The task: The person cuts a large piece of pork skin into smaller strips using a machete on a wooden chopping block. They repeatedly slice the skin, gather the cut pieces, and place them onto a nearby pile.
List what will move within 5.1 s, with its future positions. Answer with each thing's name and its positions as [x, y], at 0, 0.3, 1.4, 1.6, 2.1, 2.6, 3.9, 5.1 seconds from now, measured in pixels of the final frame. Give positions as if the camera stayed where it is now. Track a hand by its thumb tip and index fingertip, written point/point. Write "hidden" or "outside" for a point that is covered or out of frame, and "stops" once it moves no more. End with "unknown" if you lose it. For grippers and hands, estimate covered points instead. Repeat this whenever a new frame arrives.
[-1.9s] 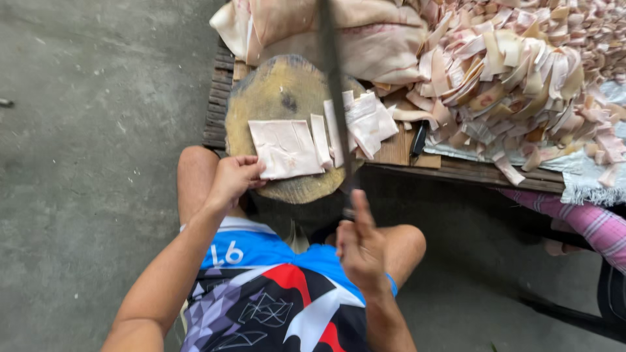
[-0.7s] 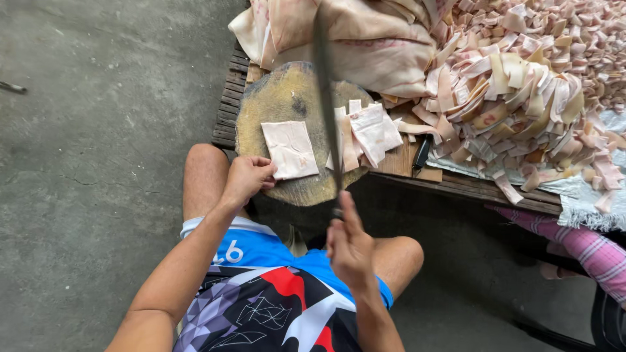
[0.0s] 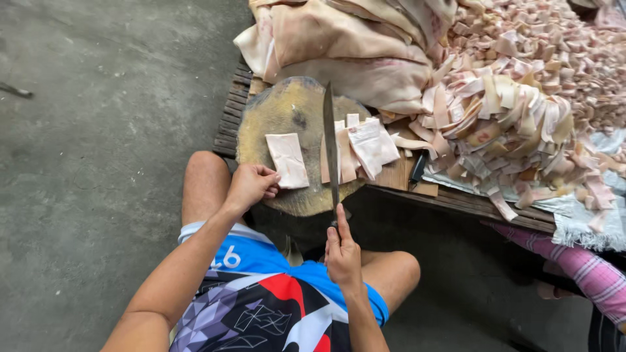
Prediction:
machete: [332, 156] [299, 153] [394, 180] [447, 207] [448, 203] [400, 204] [401, 197] [363, 147]
rectangular piece of pork skin: [373, 146] [373, 146] [373, 146] [404, 152] [384, 121] [356, 144] [356, 144] [302, 161]
bunch of pork skin strips: [339, 154] [346, 147] [343, 156] [348, 168] [348, 168] [363, 169] [494, 98] hidden
left hand: [278, 172]/[277, 176] [275, 171]/[277, 175] [329, 155]/[331, 148] [385, 160]/[366, 135] [353, 100]/[352, 99] [311, 185]/[385, 189] [499, 112]/[516, 94] [264, 144]/[266, 129]
right hand: [328, 227]/[338, 202] [309, 228]/[318, 203] [389, 241]/[375, 223] [413, 256]/[412, 249] [407, 253]/[409, 245] [374, 237]/[376, 234] [386, 227]/[382, 226] [353, 226]/[368, 203]

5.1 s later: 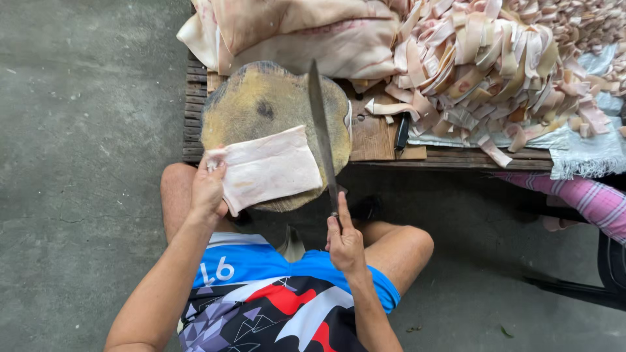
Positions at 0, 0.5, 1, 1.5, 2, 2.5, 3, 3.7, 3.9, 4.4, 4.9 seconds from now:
machete: [324, 142] [314, 114] [307, 152] [296, 150] [300, 152] [295, 143] [498, 158] [308, 146] [288, 159] [297, 147] [307, 134]
rectangular piece of pork skin: [266, 169] [261, 170] [264, 168] [268, 166] [268, 163] [271, 164] [271, 161] [276, 169] [270, 168] [279, 166] [270, 164]
left hand: [225, 160]/[225, 145] [221, 165]/[219, 151] [226, 163]/[225, 151] [236, 157]/[236, 143] [237, 155]/[238, 142] [244, 155]/[246, 148] [240, 153]/[242, 142] [258, 182]/[254, 178] [258, 183]/[257, 183] [259, 190]/[259, 183] [258, 188]/[261, 190]
right hand: [330, 222]/[341, 195] [330, 221]/[341, 188] [322, 214]/[326, 190] [309, 214]/[314, 188] [313, 222]/[318, 198] [313, 220]/[318, 195] [348, 232]/[366, 212] [319, 225]/[328, 199] [303, 225]/[309, 198] [313, 234]/[318, 220] [319, 219]/[327, 192]

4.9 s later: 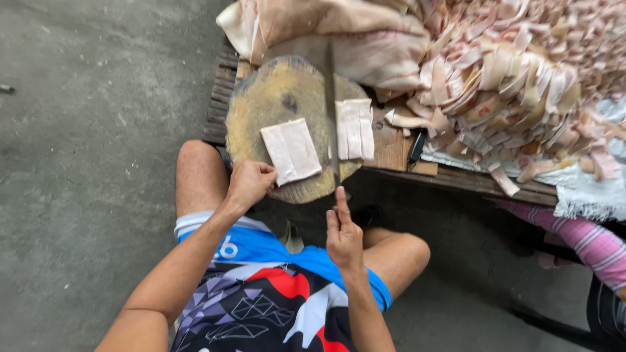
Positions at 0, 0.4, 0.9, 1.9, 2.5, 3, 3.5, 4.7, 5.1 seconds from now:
machete: [333, 127] [345, 105] [310, 148] [484, 171] [390, 163] [437, 195] [430, 191] [456, 190] [457, 186]
rectangular piece of pork skin: [291, 151] [291, 150] [290, 151] [288, 146] [298, 133] hidden hidden hidden hidden
bunch of pork skin strips: [354, 129] [354, 129] [354, 129] [354, 129] [370, 135] [445, 142] [426, 141] hidden hidden
few loose pork skin strips: hidden hidden hidden [377, 139] [377, 139] [377, 139] [377, 139] [374, 153] [395, 146]
left hand: [275, 173]/[276, 175] [272, 169]/[274, 170] [274, 169]/[275, 173] [278, 168]/[277, 171] [315, 168]/[315, 157] [299, 167]/[365, 151] [314, 152]/[332, 146] [360, 144]/[378, 146] [405, 144]/[398, 140]
right hand: [330, 213]/[343, 188] [345, 223]/[362, 192] [317, 216]/[325, 191] [351, 255]/[369, 233] [365, 227]/[375, 207] [407, 238]/[413, 219] [402, 231]/[409, 213] [411, 232]/[421, 212] [409, 234]/[420, 213]

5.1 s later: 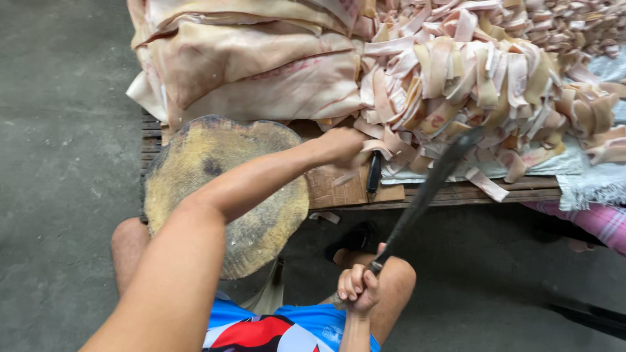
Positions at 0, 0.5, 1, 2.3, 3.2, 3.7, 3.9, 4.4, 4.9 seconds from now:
machete: [419, 205] [411, 198] [352, 191] [325, 202] [271, 209] [276, 187] [267, 170] [233, 176] [259, 199]
long sheet of pork skin: [249, 57] [249, 57] [266, 51] [212, 217] [214, 207] [184, 219] [184, 218] [181, 219] [182, 224]
left hand: [360, 159]/[353, 155] [264, 74]/[267, 47] [214, 40]/[225, 25] [139, 198]/[173, 199] [162, 195]/[175, 188] [153, 200]/[167, 193] [153, 199]/[167, 193] [153, 200]/[168, 193] [158, 197]/[171, 192]
right hand: [369, 271]/[381, 242] [366, 275]/[376, 243] [338, 266]/[342, 233] [322, 277]/[334, 248] [280, 274]/[275, 259] [288, 270]/[299, 242] [280, 283]/[289, 255] [263, 283]/[271, 248] [276, 271]/[281, 244]

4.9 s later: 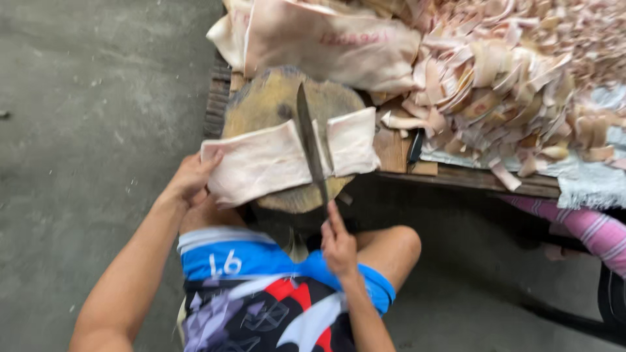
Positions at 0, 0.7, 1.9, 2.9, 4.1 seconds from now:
machete: [313, 156] [331, 112] [367, 114] [294, 150] [318, 147]
long sheet of pork skin: [256, 162] [268, 158] [271, 157] [275, 162] [272, 166]
bunch of pork skin strips: hidden [321, 141] [321, 141] [321, 141] [335, 137]
left hand: [219, 143]/[226, 143] [233, 144]/[240, 138] [237, 146]/[244, 139] [250, 145]/[255, 142] [247, 151]/[246, 147]
right hand: [321, 223]/[328, 199] [346, 224]/[357, 195] [357, 240]/[378, 211] [307, 217]/[313, 191] [325, 218]/[335, 192]

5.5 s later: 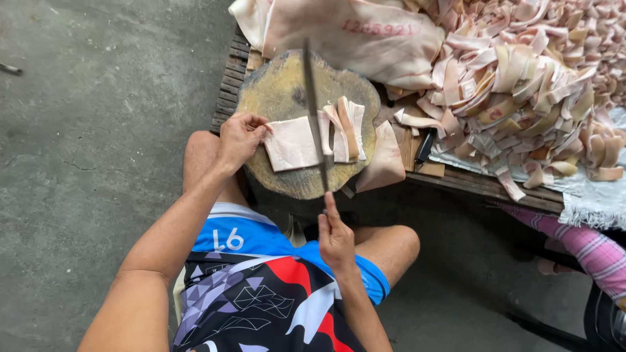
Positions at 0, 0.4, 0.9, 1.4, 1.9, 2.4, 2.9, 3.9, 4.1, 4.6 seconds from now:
machete: [316, 132] [377, 112] [313, 138] [445, 101] [319, 140] [380, 187] [375, 173] [354, 175] [356, 163] [351, 161]
bunch of pork skin strips: [345, 130] [345, 130] [342, 124] [329, 129] [329, 129] [335, 147] [336, 152] [538, 164] hidden hidden
left hand: [264, 129]/[265, 124] [266, 127]/[267, 127] [260, 129]/[260, 128] [237, 136]/[237, 132] [261, 138]/[249, 120] [304, 140]/[305, 135] [277, 163]/[343, 146] [521, 156]/[522, 130] outside/[619, 151] [372, 205]/[374, 201]
right hand: [321, 217]/[331, 192] [354, 249]/[371, 219] [321, 213]/[330, 189] [374, 251]/[377, 227] [325, 212]/[340, 185] [370, 244]/[363, 223] [351, 228]/[352, 208] [341, 220]/[337, 219] [341, 218]/[336, 217] [336, 214]/[334, 210]

